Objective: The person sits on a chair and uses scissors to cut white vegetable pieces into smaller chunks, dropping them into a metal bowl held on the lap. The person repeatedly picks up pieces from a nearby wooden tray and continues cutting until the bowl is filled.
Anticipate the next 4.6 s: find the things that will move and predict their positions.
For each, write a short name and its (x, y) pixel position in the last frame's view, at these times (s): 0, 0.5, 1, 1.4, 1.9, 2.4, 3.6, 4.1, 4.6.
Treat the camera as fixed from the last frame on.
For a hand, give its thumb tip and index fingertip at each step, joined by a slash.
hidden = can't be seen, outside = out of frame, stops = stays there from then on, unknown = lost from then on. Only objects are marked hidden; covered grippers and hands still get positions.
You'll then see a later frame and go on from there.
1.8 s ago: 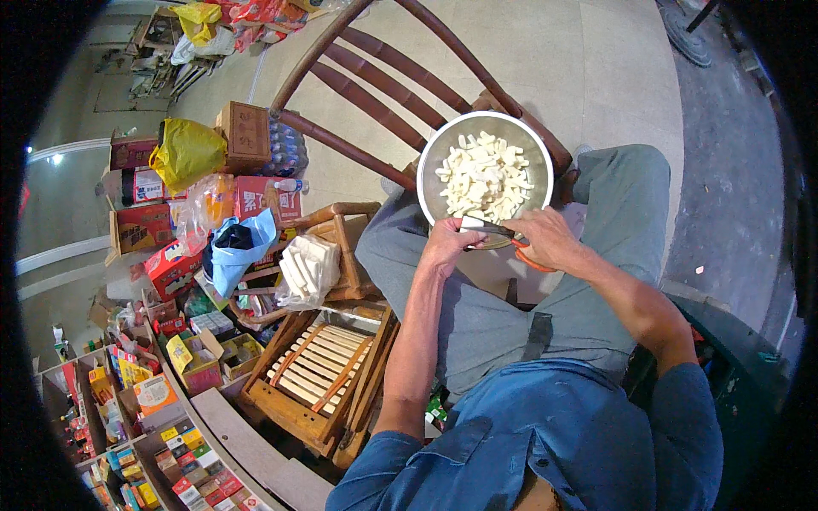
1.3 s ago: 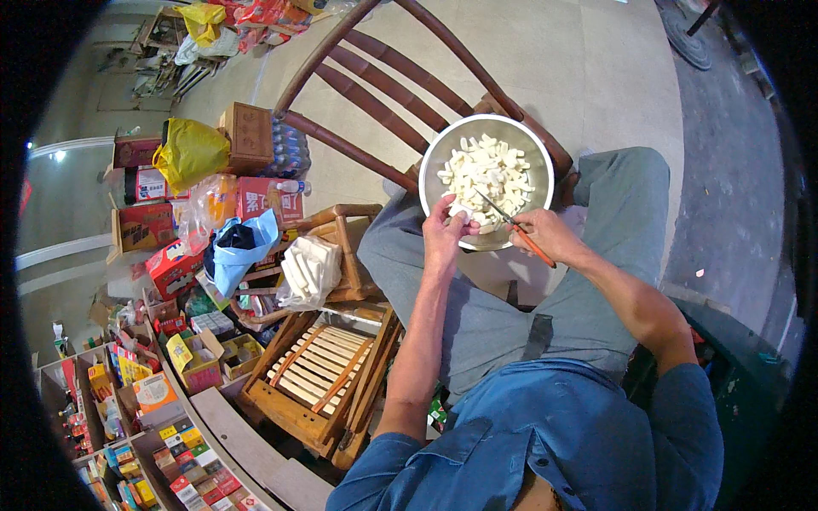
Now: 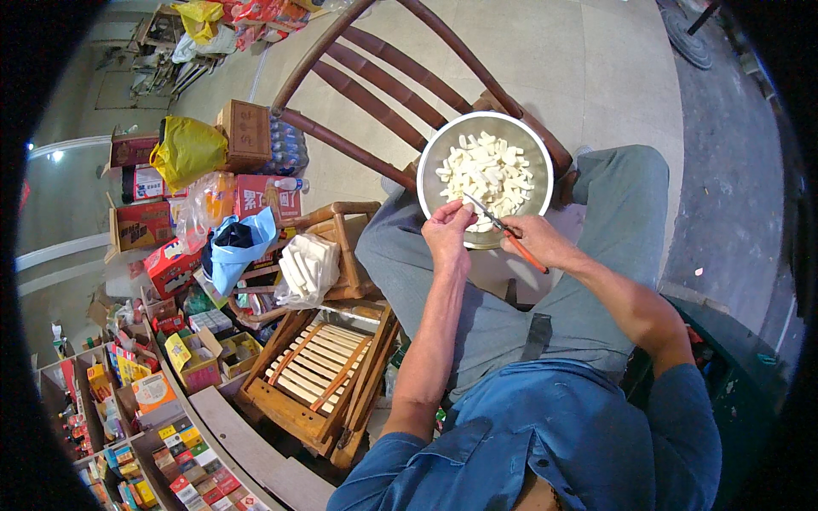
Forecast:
orange-handled scissors: (504, 229) (502, 230) (505, 230) (503, 229) (521, 212) (519, 208) (515, 209) (512, 216) (507, 232)
long white vegetable stick: hidden hidden hidden hidden hidden (292, 270) (287, 277) (412, 229) (462, 229)
left hand: (468, 205)/(461, 202) (465, 202)/(460, 199) (462, 200)/(457, 198) (469, 203)/(465, 202) (405, 213)/(401, 207) (300, 276)/(298, 276) (275, 277)/(279, 272) (413, 212)/(424, 209) (473, 215)/(479, 221)
right hand: (504, 243)/(505, 239) (505, 246)/(505, 239) (506, 245)/(505, 242) (503, 245)/(508, 238) (517, 218)/(518, 215) (518, 218)/(517, 214) (508, 218)/(511, 213) (514, 235)/(512, 225) (508, 250)/(501, 223)

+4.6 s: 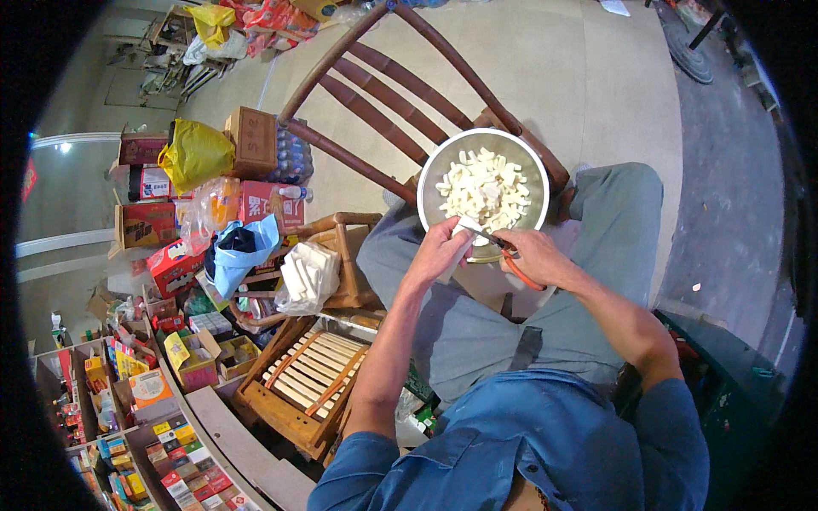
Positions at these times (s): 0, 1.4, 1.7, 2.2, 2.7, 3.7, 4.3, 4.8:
long white vegetable stick: (459, 243) (453, 255) (452, 257) (452, 258) (457, 261) (464, 254) stops
left hand: (470, 229)/(476, 236) (468, 247)/(469, 251) (470, 248)/(471, 246) (471, 246)/(473, 238) (475, 250)/(478, 242) (474, 242)/(480, 245) (472, 245)/(476, 248) (475, 249)/(475, 252)
right hand: (503, 264)/(497, 238) (506, 269)/(500, 255) (504, 269)/(497, 252) (503, 262)/(498, 249) (506, 268)/(499, 249) (507, 267)/(497, 242) (502, 269)/(501, 255) (503, 266)/(498, 250)

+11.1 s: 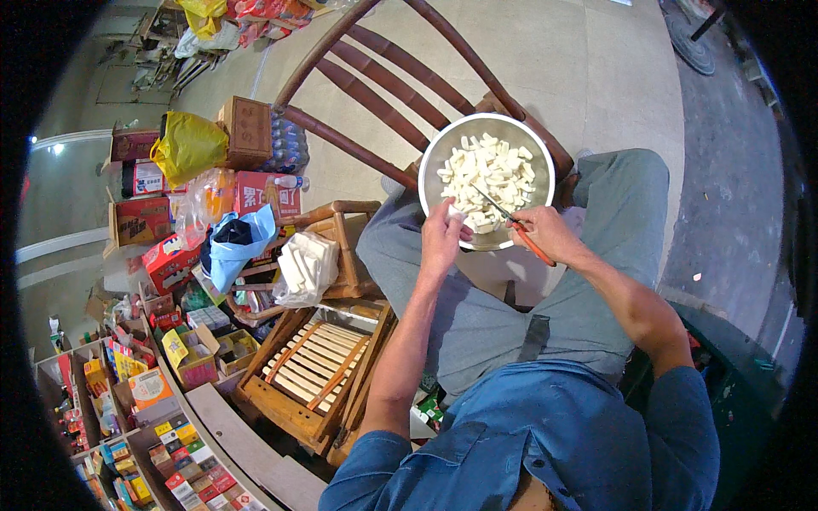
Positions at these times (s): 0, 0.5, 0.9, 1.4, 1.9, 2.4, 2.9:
orange-handled scissors: (513, 221) (505, 231) stops
right hand: (512, 237)/(512, 229) (502, 248)/(503, 240) (502, 243)/(501, 242) stops

